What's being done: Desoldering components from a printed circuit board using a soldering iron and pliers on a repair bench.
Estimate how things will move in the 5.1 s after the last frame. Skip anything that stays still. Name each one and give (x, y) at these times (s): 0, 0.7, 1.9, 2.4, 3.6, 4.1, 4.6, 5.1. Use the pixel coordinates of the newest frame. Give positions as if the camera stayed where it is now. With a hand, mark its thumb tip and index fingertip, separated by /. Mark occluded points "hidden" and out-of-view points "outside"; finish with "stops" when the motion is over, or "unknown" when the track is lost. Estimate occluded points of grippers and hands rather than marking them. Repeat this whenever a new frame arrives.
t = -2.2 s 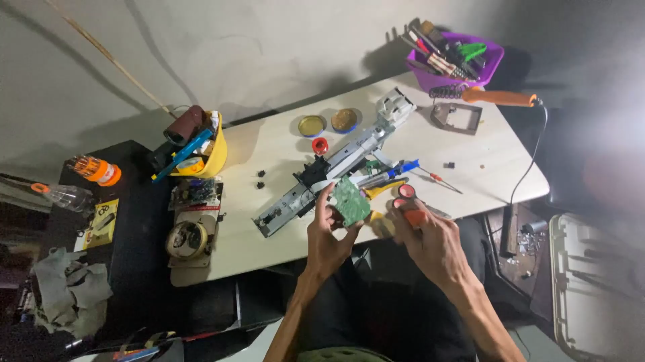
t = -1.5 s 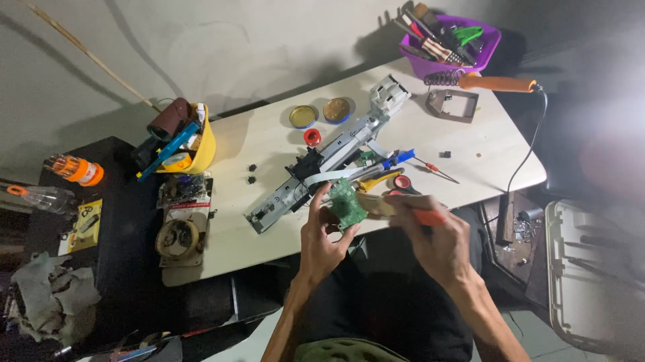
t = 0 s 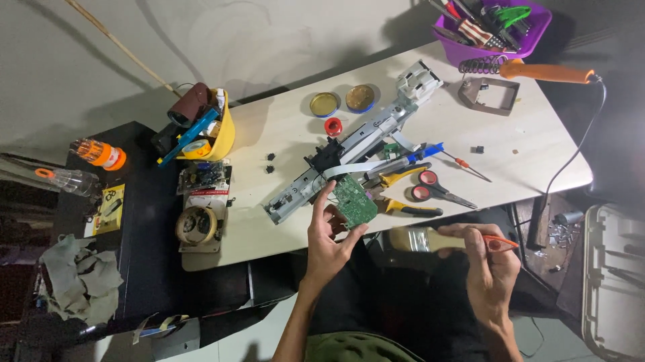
green circuit board: (354, 202) (361, 218) (365, 216) (385, 219) (430, 200) (416, 196) (397, 193) (396, 171)
wooden paintbrush with orange tip: (448, 240) (460, 228) (385, 143) stops
left hand: (365, 226)/(332, 180) (351, 245)/(361, 201) (369, 243)/(353, 191) (390, 253)/(379, 190) (440, 222)/(428, 193) (411, 205)/(406, 180) (381, 192)/(392, 170) (381, 171)/(388, 151)
right hand: (470, 231)/(448, 234) (475, 239)/(466, 233) (386, 202)/(381, 200) (401, 210)/(397, 192) (426, 227)/(438, 206) (403, 225)/(416, 202) (414, 232)/(427, 214) (496, 175)/(501, 164)

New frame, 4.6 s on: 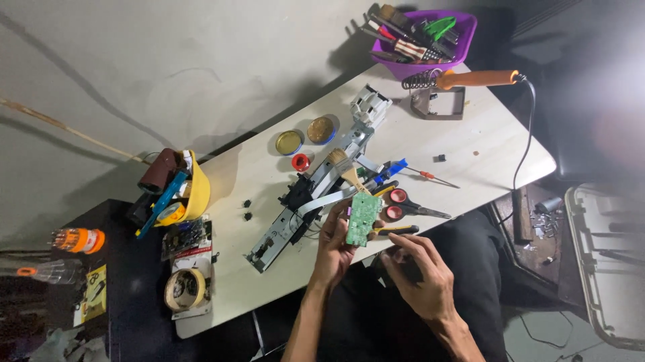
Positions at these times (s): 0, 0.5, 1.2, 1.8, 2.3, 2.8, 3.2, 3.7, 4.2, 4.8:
green circuit board: (362, 219) (357, 197) (369, 203) (370, 203) (381, 180) (401, 174) (360, 190) stops
orange soldering iron: (461, 79) (461, 79) (456, 81) (512, 146) (470, 214) (479, 208) (460, 186) (438, 213) (416, 227) (417, 225)
left hand: (345, 222)/(353, 197) (342, 200)/(347, 178) (357, 205)/(367, 182) (357, 205)/(361, 187) (368, 183)/(374, 161) (385, 180)/(391, 156) (343, 195)/(343, 172) (348, 195)/(346, 171) (345, 197)/(348, 174) (342, 194)/(347, 176)
right hand: (385, 256)/(392, 236) (449, 185)/(452, 172) (462, 73)/(460, 75) (529, 154)/(530, 141) (481, 216)/(490, 216) (493, 220)/(488, 198) (470, 192)/(466, 172) (441, 217)/(438, 200) (416, 230)/(414, 215) (417, 230)/(417, 210)

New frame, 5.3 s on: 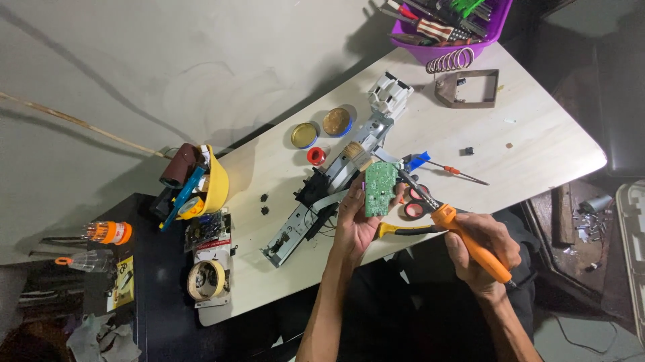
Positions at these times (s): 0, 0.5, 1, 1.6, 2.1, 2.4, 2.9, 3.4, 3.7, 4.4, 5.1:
orange soldering iron: (450, 222) (438, 232) (432, 232) (432, 233) (430, 232) (430, 231) (429, 232) (418, 235) stops
right hand: (453, 233)/(465, 221) (437, 240)/(445, 229) (429, 240)/(436, 229) (429, 238)/(435, 232) (426, 238)/(433, 230) (426, 238)/(433, 230) (423, 239)/(429, 230) (418, 244)/(415, 237) (407, 245)/(411, 236) stops

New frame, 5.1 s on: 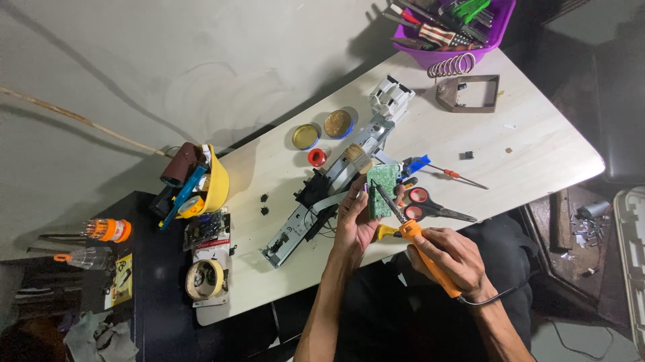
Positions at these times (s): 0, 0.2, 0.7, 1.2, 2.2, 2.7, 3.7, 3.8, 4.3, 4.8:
green circuit board: (382, 190) (382, 190) (382, 190) (382, 190) (381, 189) (379, 189) (371, 201) (370, 201) (380, 202) (392, 202)
orange soldering iron: (415, 236) (415, 236) (415, 236) (413, 236) (416, 235) (423, 236) (454, 221) (454, 221) (453, 224) (437, 221)
left hand: (365, 195)/(369, 174) (365, 195)/(369, 175) (366, 194)/(371, 171) (365, 195)/(368, 174) (363, 194)/(367, 174) (364, 192)/(367, 173) (349, 192)/(368, 176) (352, 192)/(369, 175) (365, 191)/(375, 171) (379, 200)/(379, 179)
right hand: (410, 246)/(413, 235) (409, 246)/(414, 236) (409, 247)/(413, 235) (409, 246)/(412, 235) (409, 246)/(414, 235) (416, 246)/(421, 235) (442, 238)/(455, 219) (446, 239)/(457, 218) (430, 238)/(437, 221) (404, 235)/(422, 224)

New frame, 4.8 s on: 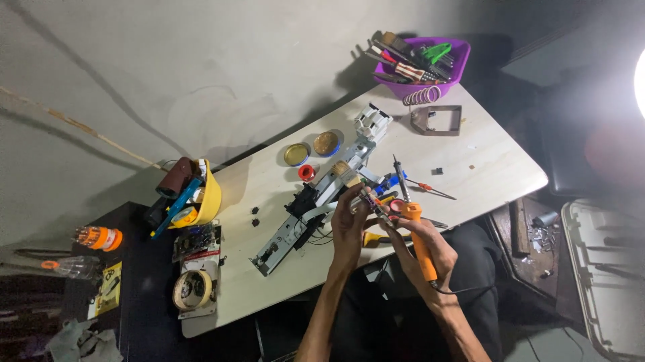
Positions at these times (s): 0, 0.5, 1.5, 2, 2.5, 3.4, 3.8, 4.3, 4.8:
green circuit board: (375, 204) (382, 205) (385, 210) (392, 203) (385, 195) stops
orange soldering iron: (413, 218) (425, 213) (425, 217) (435, 184) (427, 168) stops
left hand: (364, 204)/(364, 186) (368, 208)/(366, 187) (378, 222)/(367, 204) (361, 209)/(367, 197) (364, 209)/(378, 214) (368, 208)/(375, 205) (375, 209)/(382, 200) (377, 214)/(381, 198) (378, 218)/(379, 198)
right hand: (385, 233)/(401, 221) (402, 223)/(413, 216) (408, 224)/(410, 221) (414, 198)/(420, 191) (411, 187)/(416, 173) stops

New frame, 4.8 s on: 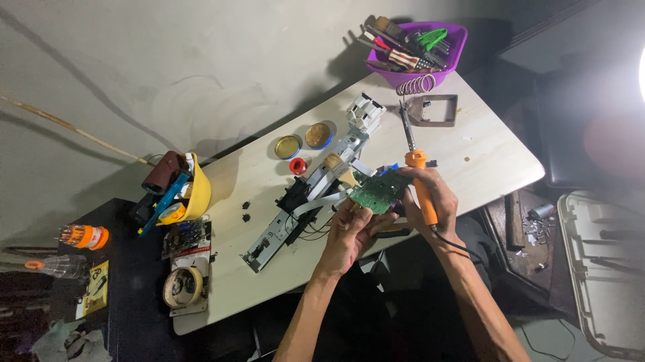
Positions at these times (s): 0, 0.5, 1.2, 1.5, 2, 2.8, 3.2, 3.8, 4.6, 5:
green circuit board: (380, 191) (375, 187) (377, 184) (377, 183) (375, 184) (370, 181) stops
orange soldering iron: (416, 163) (416, 160) (420, 157) (421, 157) (419, 157) (446, 193) (439, 240) (425, 241) (422, 240) (419, 240)
left hand: (369, 215)/(370, 194) (371, 208)/(369, 196) (373, 207)/(371, 197) (371, 208)/(369, 198) (368, 205)/(368, 195) (366, 200)/(363, 191) (362, 201)/(362, 190) (360, 200)/(360, 180) stops
right hand: (404, 188)/(403, 168) (403, 181)/(410, 156) (399, 182)/(414, 150) (398, 182)/(413, 150) (396, 181)/(412, 149) (444, 207)/(455, 177) (443, 247)/(443, 231) (427, 247)/(428, 235) (422, 246)/(425, 235) (420, 247)/(422, 236)

